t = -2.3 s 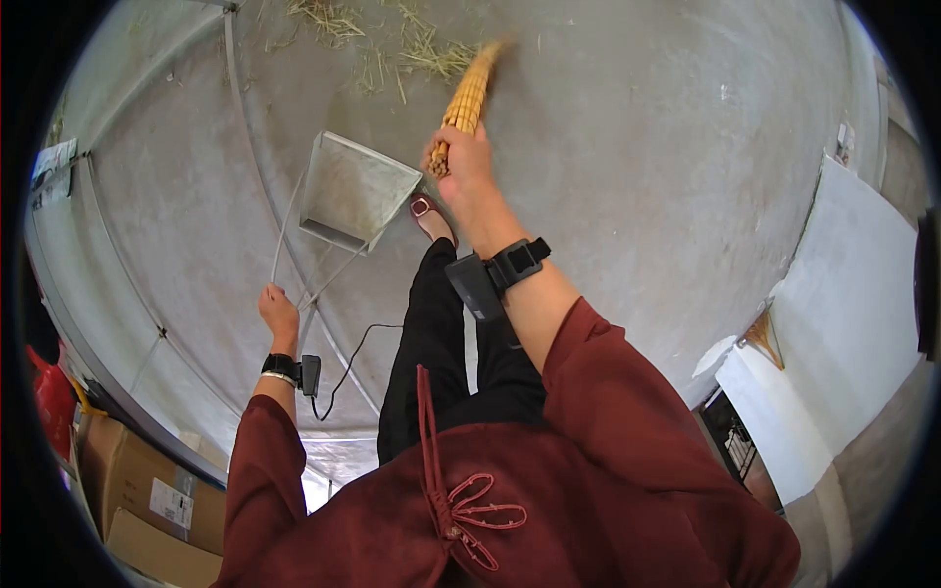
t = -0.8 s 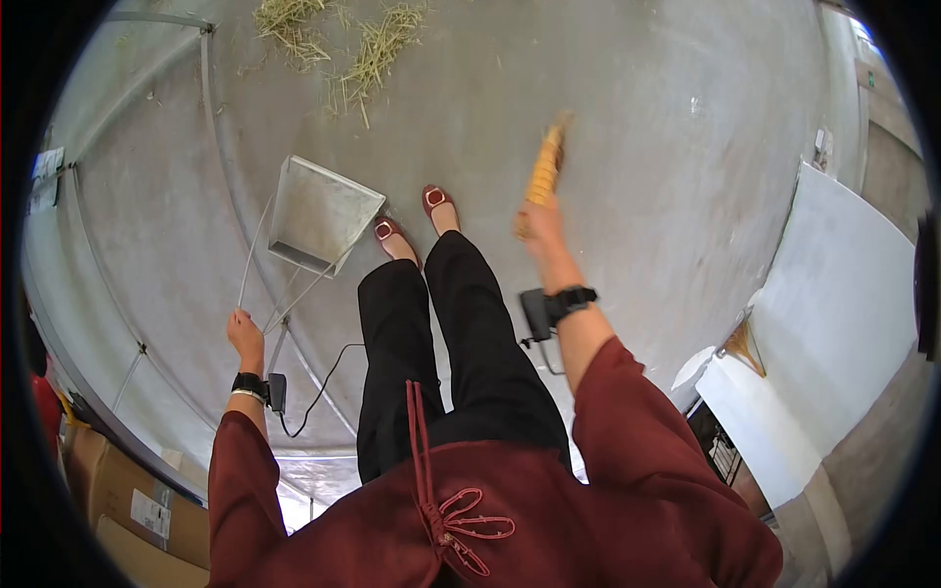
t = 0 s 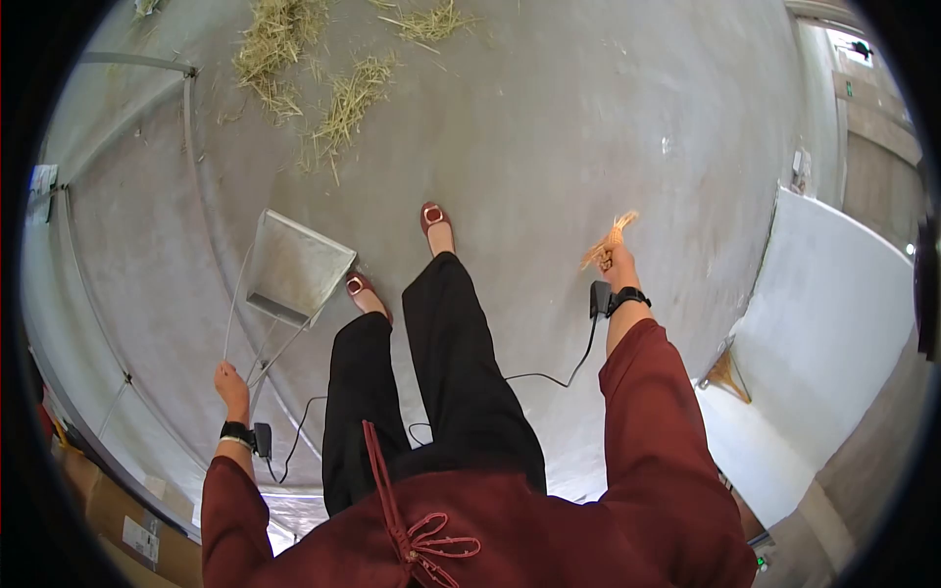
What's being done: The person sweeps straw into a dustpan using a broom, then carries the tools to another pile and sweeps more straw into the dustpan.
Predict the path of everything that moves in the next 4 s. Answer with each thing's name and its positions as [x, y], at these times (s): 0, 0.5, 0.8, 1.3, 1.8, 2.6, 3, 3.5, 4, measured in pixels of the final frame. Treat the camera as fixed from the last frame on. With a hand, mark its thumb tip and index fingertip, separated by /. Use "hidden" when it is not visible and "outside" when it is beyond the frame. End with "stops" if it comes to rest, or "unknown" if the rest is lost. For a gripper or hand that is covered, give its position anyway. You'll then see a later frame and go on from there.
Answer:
straw hand broom: [612, 240] [537, 34] [628, 74] [543, 8] [549, 94] [326, 166] [323, 134] [297, 170] [302, 86]
metal dustpan with long handle: [296, 270] [301, 252] [296, 247] [292, 238] [262, 243] [257, 274] [265, 286] stops
left hand: [225, 362]/[232, 371] [232, 335]/[238, 346] [231, 336]/[238, 346] [242, 333]/[248, 343] [240, 335]/[248, 346] [262, 358]/[270, 366] stops
right hand: [602, 242]/[606, 240] [528, 69]/[541, 48] [624, 131]/[641, 108] [536, 42]/[540, 30] [543, 139]/[549, 117] [409, 232]/[408, 228] [384, 124]/[380, 116] [365, 172]/[353, 156] [364, 107]/[356, 83]

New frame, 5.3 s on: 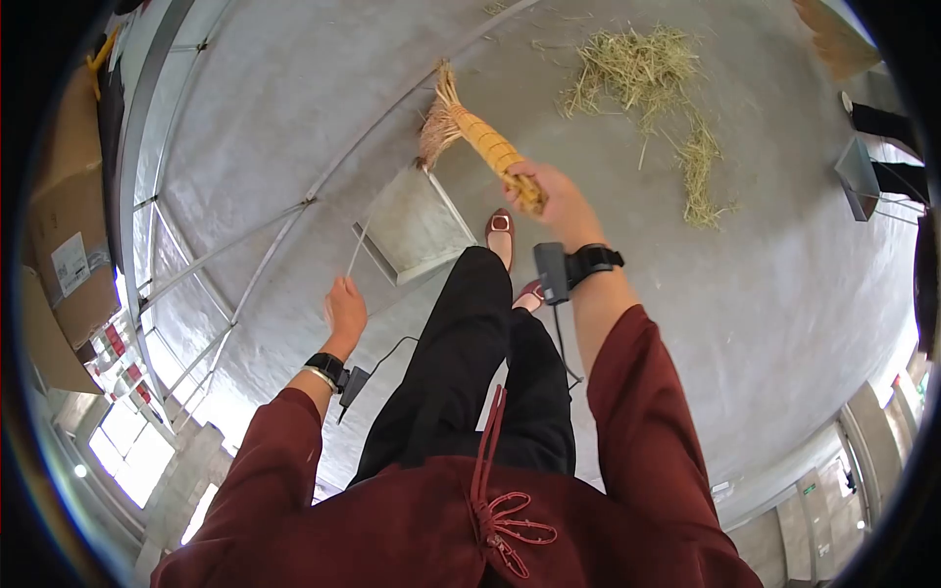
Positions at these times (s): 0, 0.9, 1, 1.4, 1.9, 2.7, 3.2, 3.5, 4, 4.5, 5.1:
straw hand broom: [476, 135] [471, 102] [547, 74] [424, 55] [437, 19] [279, 93] outside outside outside [305, 104] [314, 75]
metal dustpan with long handle: [415, 225] [398, 213] [391, 210] [371, 211] [366, 208] [353, 207] [349, 208] [352, 206] [363, 200] [360, 205] [351, 207]
right hand: [508, 170]/[503, 165] [535, 135]/[526, 138] [607, 130]/[597, 131] [491, 104]/[483, 90] [495, 38]/[490, 30] [297, 85]/[300, 88] outside [413, 13]/[417, 6] outside [334, 112]/[332, 112] [346, 91]/[345, 87]

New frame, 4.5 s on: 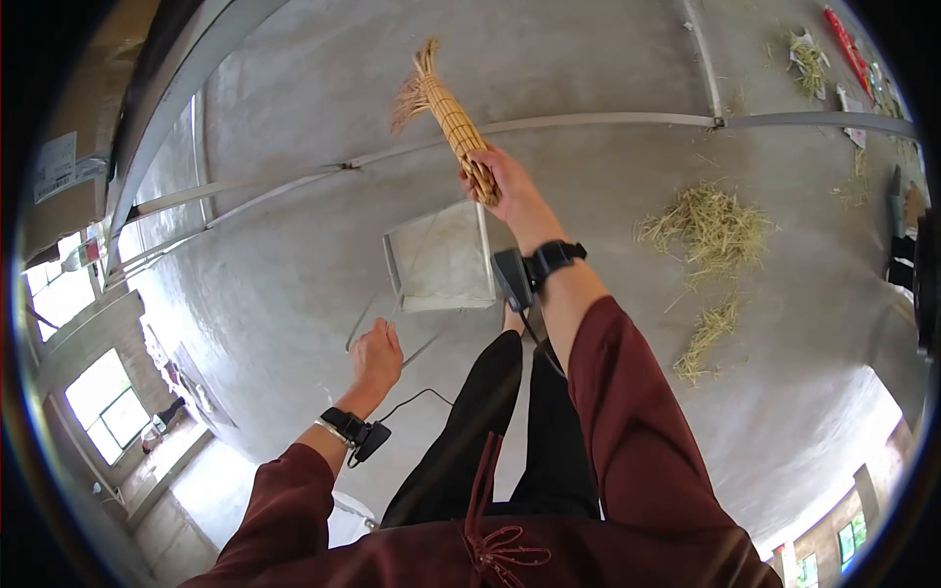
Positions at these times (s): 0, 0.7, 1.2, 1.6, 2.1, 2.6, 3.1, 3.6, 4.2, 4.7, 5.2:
straw hand broom: [448, 118] [486, 99] [538, 52] [600, 116] [709, 278] [710, 256] [699, 319] [737, 343] [783, 330] [738, 366] [775, 411]
metal dustpan with long handle: [440, 260] [428, 254] [426, 245] [441, 253] [482, 285] [499, 292] [504, 301] [508, 304] [505, 309] [509, 312] [646, 312]
pile of loose straw: [712, 229] [712, 229] [712, 229] [712, 229] [712, 229] [712, 229] [712, 229] [712, 229] [750, 249] [761, 252] [761, 252]
left hand: [392, 327]/[385, 335] [384, 324]/[378, 334] [382, 324]/[376, 333] [395, 326]/[389, 334] [409, 329]/[401, 337] [416, 330]/[409, 336] [426, 330]/[417, 336] [431, 328]/[420, 335] [432, 327]/[422, 333] [423, 324]/[414, 327] [576, 308]/[552, 307]
right hand: [478, 155]/[472, 147] [516, 155]/[511, 140] [567, 88]/[559, 86] [608, 200]/[615, 176] [708, 359]/[705, 339] [719, 323]/[709, 315] [700, 404]/[699, 378] [712, 422]/[718, 398] [763, 385]/[768, 366] [714, 432]/[721, 411] [738, 466]/[748, 448]

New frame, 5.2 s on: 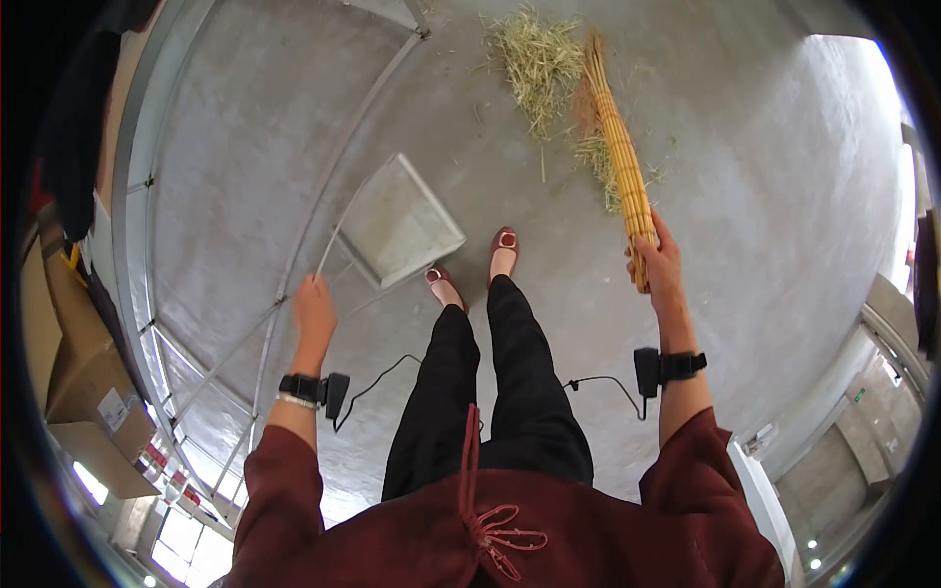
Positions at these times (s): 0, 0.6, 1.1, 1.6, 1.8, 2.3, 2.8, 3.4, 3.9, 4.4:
straw hand broom: [617, 154] [594, 74] [526, 117] [569, 93] [596, 83] [505, 133] [656, 245] [640, 341] [730, 262] [782, 59]
metal dustpan with long handle: [397, 223] [467, 130] [480, 106] [483, 101] [482, 106] [480, 112] [511, 108] [508, 55] outside hidden
pile of loose straw: [538, 62] [538, 62] [533, 61] [549, 43] [556, 55] [482, 81] [487, 94] [468, 41] outside hidden
left hand: [321, 275]/[320, 286] [390, 109]/[384, 124] [396, 79]/[393, 96] [394, 83]/[391, 100] [392, 85]/[386, 103] [393, 88]/[389, 107] [381, 111]/[378, 128] [265, 110]/[272, 142] outside unknown
right hand: [637, 242]/[645, 213] [614, 150]/[620, 120] [560, 206]/[558, 174] [588, 199]/[596, 166] [588, 156]/[603, 130] [548, 229]/[543, 196] [640, 349]/[646, 325] [636, 361]/[627, 362] [728, 302]/[719, 302] [808, 117]/[799, 110]

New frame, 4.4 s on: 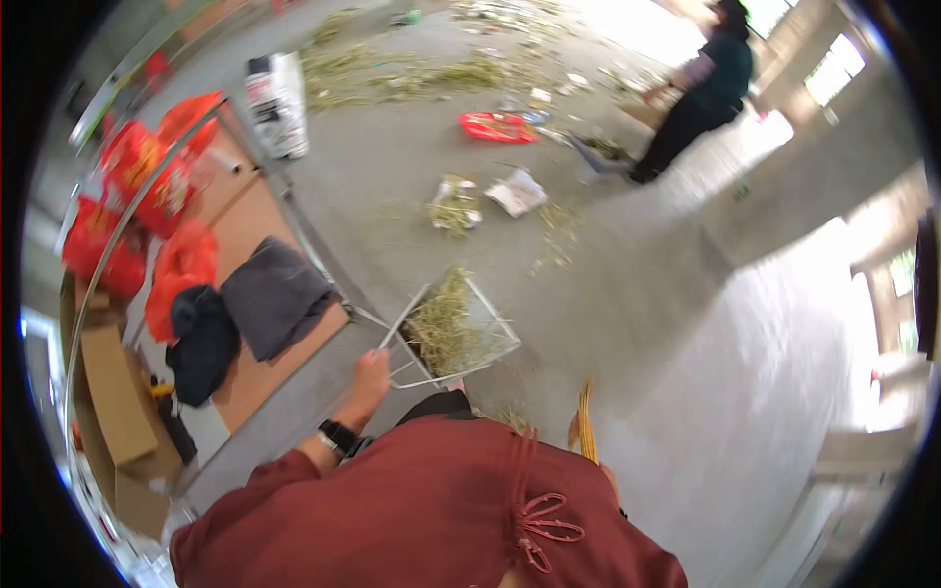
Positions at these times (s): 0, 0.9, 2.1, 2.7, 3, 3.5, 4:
straw hand broom: [585, 426] [528, 191] [407, 58] [393, 30] [389, 29] [356, 10] [337, 17]
metal dustpan with long handle: [457, 326] [402, 114] [334, 28] [328, 14] [328, 9] [320, 7] [310, 12]
pile of loose straw: [440, 322] [387, 119] [327, 28] [322, 15] [323, 8] [315, 3] [305, 4]
left hand: [386, 356]/[383, 364] [348, 148]/[355, 160] [297, 42]/[300, 44] [298, 25]/[300, 27] [301, 17]/[304, 18] [296, 14]/[299, 15] [291, 16]/[293, 16]
right hand: [589, 461]/[588, 456] [551, 210]/[547, 210] [419, 61]/[420, 63] [398, 30]/[402, 33] [396, 27]/[401, 29] [366, 9]/[367, 9] [347, 13]/[346, 15]

